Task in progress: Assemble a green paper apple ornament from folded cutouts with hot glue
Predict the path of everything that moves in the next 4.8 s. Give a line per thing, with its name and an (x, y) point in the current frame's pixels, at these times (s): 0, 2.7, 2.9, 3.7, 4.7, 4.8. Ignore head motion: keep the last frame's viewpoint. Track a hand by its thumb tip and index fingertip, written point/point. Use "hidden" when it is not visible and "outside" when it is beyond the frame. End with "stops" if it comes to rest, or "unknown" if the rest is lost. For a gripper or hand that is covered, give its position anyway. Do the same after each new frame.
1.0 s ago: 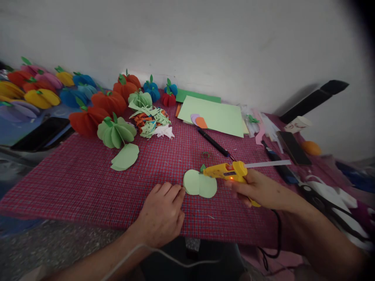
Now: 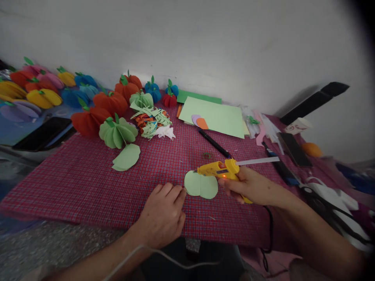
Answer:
yellow hot glue gun: (224, 170) (283, 170) stops
left hand: (180, 208)/(188, 193) (150, 173)/(153, 165) (137, 159)/(138, 154) (210, 153)/(211, 154) (204, 167)/(204, 165) (202, 170)/(201, 166)
right hand: (219, 182)/(226, 189) (281, 179)/(291, 168) unknown

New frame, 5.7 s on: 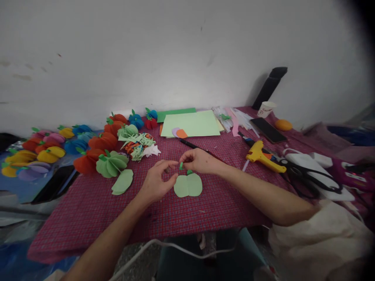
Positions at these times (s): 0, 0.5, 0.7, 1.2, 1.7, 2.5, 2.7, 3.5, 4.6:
left hand: (175, 174)/(178, 164) (177, 178)/(179, 177) (177, 180)/(180, 180) (180, 179)/(182, 178) (181, 178)/(183, 177) (181, 178)/(183, 176) (182, 177)/(183, 177) (182, 179)/(184, 178) (177, 184)/(182, 181)
right hand: (184, 167)/(180, 167) (184, 169)/(178, 168) (184, 168)/(178, 167) (183, 165)/(177, 164) (182, 165)/(176, 163) (183, 164)/(177, 163) (183, 164)/(177, 163) (182, 165)/(177, 164) (180, 164)/(177, 157)

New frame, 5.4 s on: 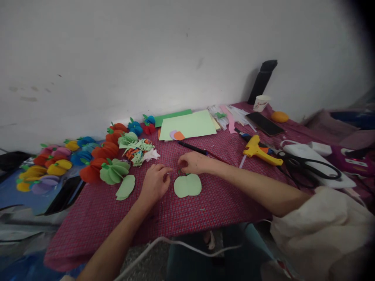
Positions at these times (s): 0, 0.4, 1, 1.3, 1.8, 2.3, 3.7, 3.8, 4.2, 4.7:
left hand: (168, 175)/(173, 170) (173, 167)/(174, 165) (172, 170)/(176, 171) (177, 173)/(178, 173) (168, 178)/(173, 175) (171, 185)/(180, 181) (173, 186)/(183, 184) (173, 185)/(183, 184) (168, 184)/(183, 184) (167, 184)/(183, 184)
right hand: (183, 171)/(180, 167) (181, 167)/(178, 167) (180, 168)/(176, 169) (177, 170)/(175, 170) (181, 174)/(179, 174) (182, 174)/(178, 175) (179, 172)/(178, 172) (179, 171)/(177, 170) (177, 168)/(177, 166) (193, 173)/(195, 176)

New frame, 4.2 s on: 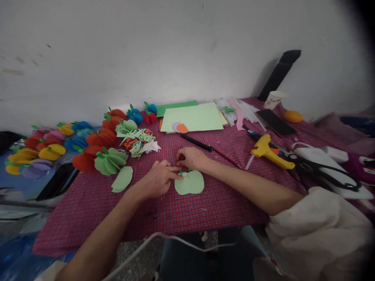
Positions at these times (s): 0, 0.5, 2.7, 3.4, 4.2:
left hand: (168, 180)/(184, 180) (167, 180)/(185, 180) (164, 182)/(179, 183) (173, 198)/(183, 193) (168, 204)/(182, 194)
right hand: (178, 164)/(179, 160) (196, 170)/(198, 174) (192, 184)/(183, 181) (190, 182)/(183, 180) (188, 183)/(183, 179)

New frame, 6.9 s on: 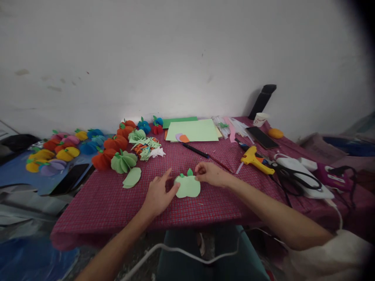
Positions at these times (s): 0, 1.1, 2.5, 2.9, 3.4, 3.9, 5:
yellow hot glue gun: (251, 157) (251, 157) (251, 157) (251, 157) (250, 157) (264, 150) (228, 169)
light green folded paper apple: (187, 186) (189, 181) (194, 175) (192, 172) (192, 175) (190, 175) (194, 180)
small green paper stem: (182, 176) hidden (192, 180) (185, 178) (187, 183) stops
left hand: (177, 185)/(172, 168) (185, 190)/(186, 190) (187, 178)/(187, 178) (184, 178)/(187, 176) (186, 179)/(188, 177) (184, 179)/(187, 177) (188, 180)/(188, 180)
right hand: (196, 178)/(195, 174) (206, 180)/(211, 182) (213, 181)/(213, 177) (266, 157)/(264, 154) (256, 164)/(255, 155) (258, 163)/(252, 156) (226, 182)/(220, 184)

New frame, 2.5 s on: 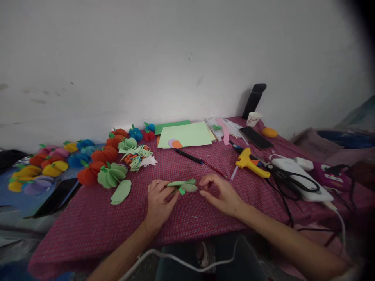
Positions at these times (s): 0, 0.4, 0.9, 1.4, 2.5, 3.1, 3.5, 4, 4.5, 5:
yellow hot glue gun: (246, 159) (246, 159) (244, 160) (254, 154) (218, 178) (210, 173) (209, 174) stops
small green paper stem: (182, 191) (176, 189) (176, 196) (171, 193) (177, 192) (175, 184) (176, 184) stops
right hand: (204, 192)/(203, 188) (258, 162)/(257, 157) (251, 168)/(249, 158) (250, 169)/(244, 161) (217, 194)/(212, 196) (209, 187)/(206, 185) (209, 187)/(205, 187) (208, 188)/(204, 188) (208, 188)/(204, 189) (207, 189)/(205, 191)

